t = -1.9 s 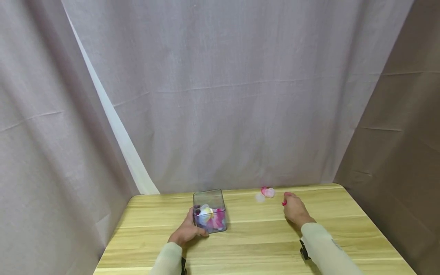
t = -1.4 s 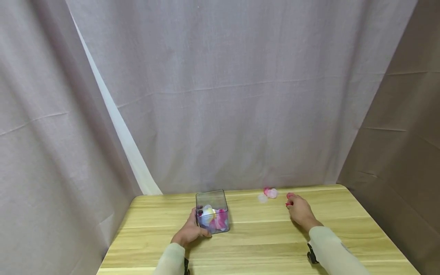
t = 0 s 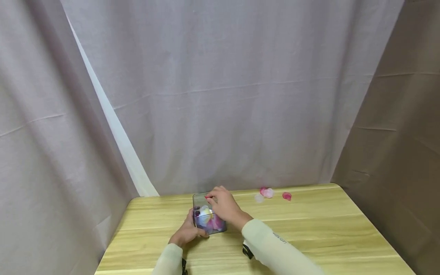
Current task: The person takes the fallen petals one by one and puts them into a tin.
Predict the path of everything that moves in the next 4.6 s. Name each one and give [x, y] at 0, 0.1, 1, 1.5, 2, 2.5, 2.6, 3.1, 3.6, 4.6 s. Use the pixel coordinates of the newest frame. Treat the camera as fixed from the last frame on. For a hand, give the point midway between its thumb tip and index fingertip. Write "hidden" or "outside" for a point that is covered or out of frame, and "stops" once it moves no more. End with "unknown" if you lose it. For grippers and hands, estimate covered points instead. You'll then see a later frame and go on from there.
bright magenta petal: [208, 197] [206, 201] [207, 204] hidden hidden hidden hidden [211, 210] stops
right hand: [214, 198] [213, 201] [214, 204] [213, 203] [211, 203] [210, 201] [210, 200] [232, 206] [258, 206] [267, 197]

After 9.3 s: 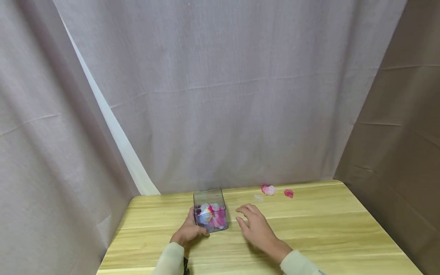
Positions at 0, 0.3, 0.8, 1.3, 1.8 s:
translucent white petal: [258, 198] [259, 197] [259, 197] [258, 199] [239, 194]
right hand: [243, 213] [258, 202] [266, 201] [268, 201] [249, 195]

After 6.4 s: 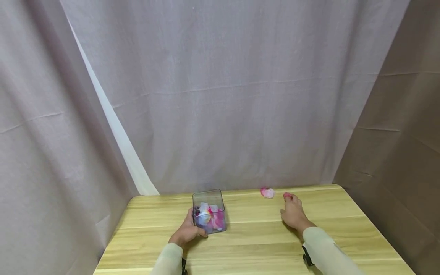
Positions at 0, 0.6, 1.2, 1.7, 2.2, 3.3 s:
rose pink petal: [287, 196] [285, 199] [262, 201] [238, 205] [207, 196] hidden
right hand: [290, 202] [295, 201] [270, 203] [244, 206] [215, 196] [213, 201]

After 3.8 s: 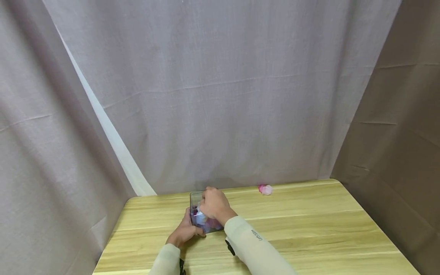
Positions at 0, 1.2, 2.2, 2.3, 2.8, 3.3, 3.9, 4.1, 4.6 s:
pale pink petal: [267, 190] [267, 190] [267, 190] [264, 189] [265, 190] [266, 190] [265, 189] [261, 190] [234, 201]
right hand: [211, 201] [229, 211] [272, 190] [272, 190] [275, 192] [276, 194] [274, 190] [269, 192] [242, 201]

